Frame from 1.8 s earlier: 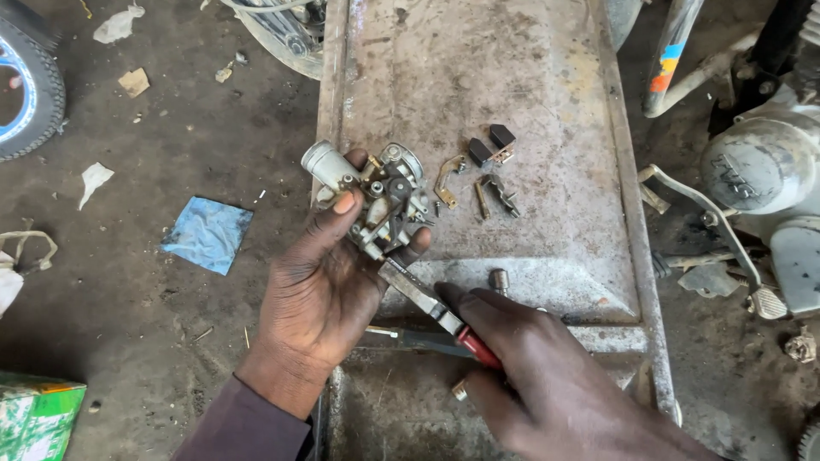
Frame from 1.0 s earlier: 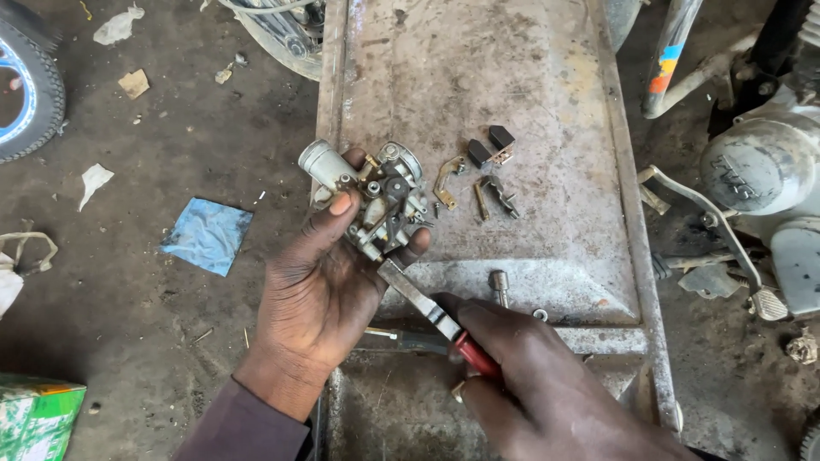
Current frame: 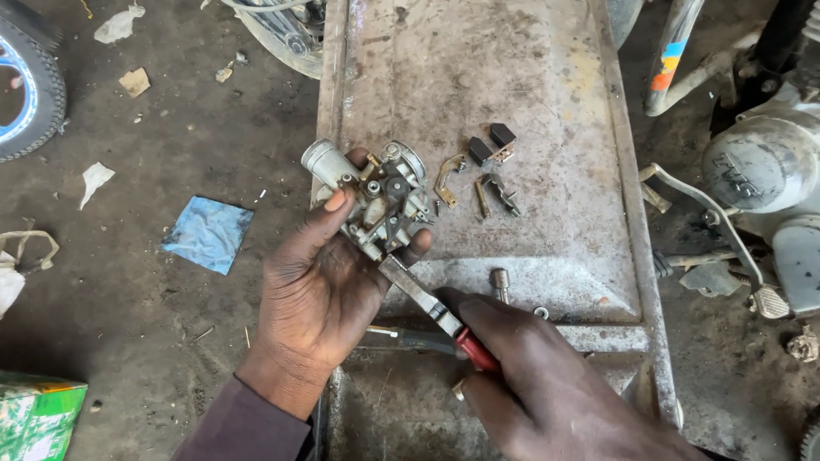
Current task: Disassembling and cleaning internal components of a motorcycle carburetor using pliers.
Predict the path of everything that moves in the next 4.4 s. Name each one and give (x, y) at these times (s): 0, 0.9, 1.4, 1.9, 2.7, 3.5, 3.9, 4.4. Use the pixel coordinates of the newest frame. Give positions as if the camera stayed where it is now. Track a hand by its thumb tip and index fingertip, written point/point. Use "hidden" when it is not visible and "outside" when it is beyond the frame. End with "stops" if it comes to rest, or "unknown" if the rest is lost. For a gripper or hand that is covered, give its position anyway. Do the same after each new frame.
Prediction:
red-handled pliers: (452, 327) (454, 350) (456, 347) (458, 326) (460, 345) (460, 348) (461, 346) (459, 329)
right hand: (466, 373)/(424, 349) (505, 397)/(403, 355) (492, 399)/(442, 397) (474, 378)/(460, 390) (500, 397)/(437, 373) (503, 405)/(427, 374) (490, 399)/(455, 384) (482, 379)/(479, 375)

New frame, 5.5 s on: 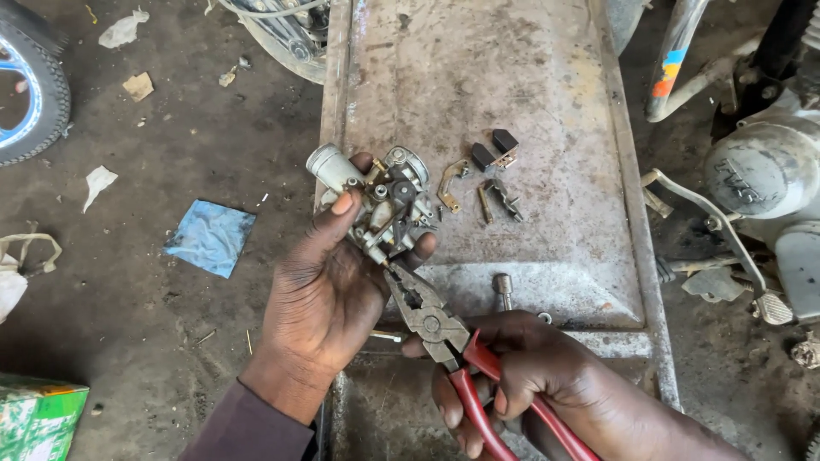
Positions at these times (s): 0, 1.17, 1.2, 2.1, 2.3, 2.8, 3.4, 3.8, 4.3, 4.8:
red-handled pliers: (457, 357) (458, 357) (458, 359) (456, 359) (455, 337) (457, 361) (459, 358) (457, 340) (458, 362) (462, 358)
right hand: (510, 408)/(408, 358) (474, 399)/(441, 379) (472, 403)/(442, 381) (481, 405)/(455, 393) (473, 385)/(469, 390) (475, 412)/(445, 398) (479, 397)/(439, 393) (469, 385)/(452, 369) (472, 408)/(443, 391) (482, 398)/(448, 397)

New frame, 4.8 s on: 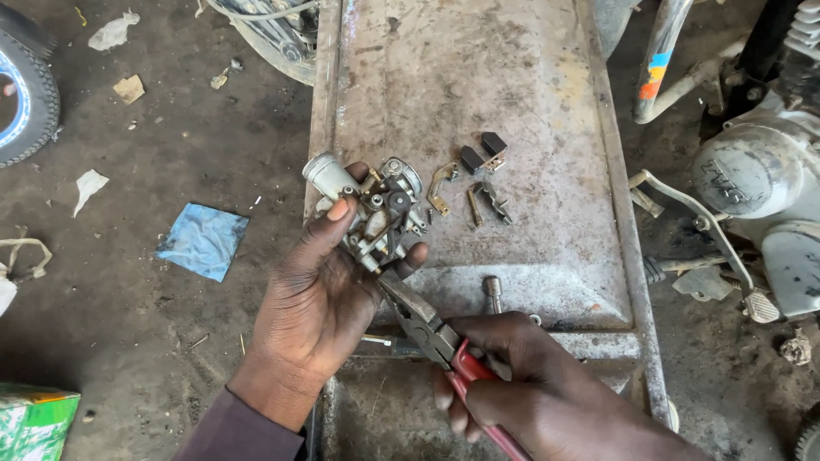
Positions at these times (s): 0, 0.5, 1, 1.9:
right hand: (473, 400)/(439, 399) (464, 384)/(432, 351) (496, 412)/(400, 363) (468, 383)/(450, 390)

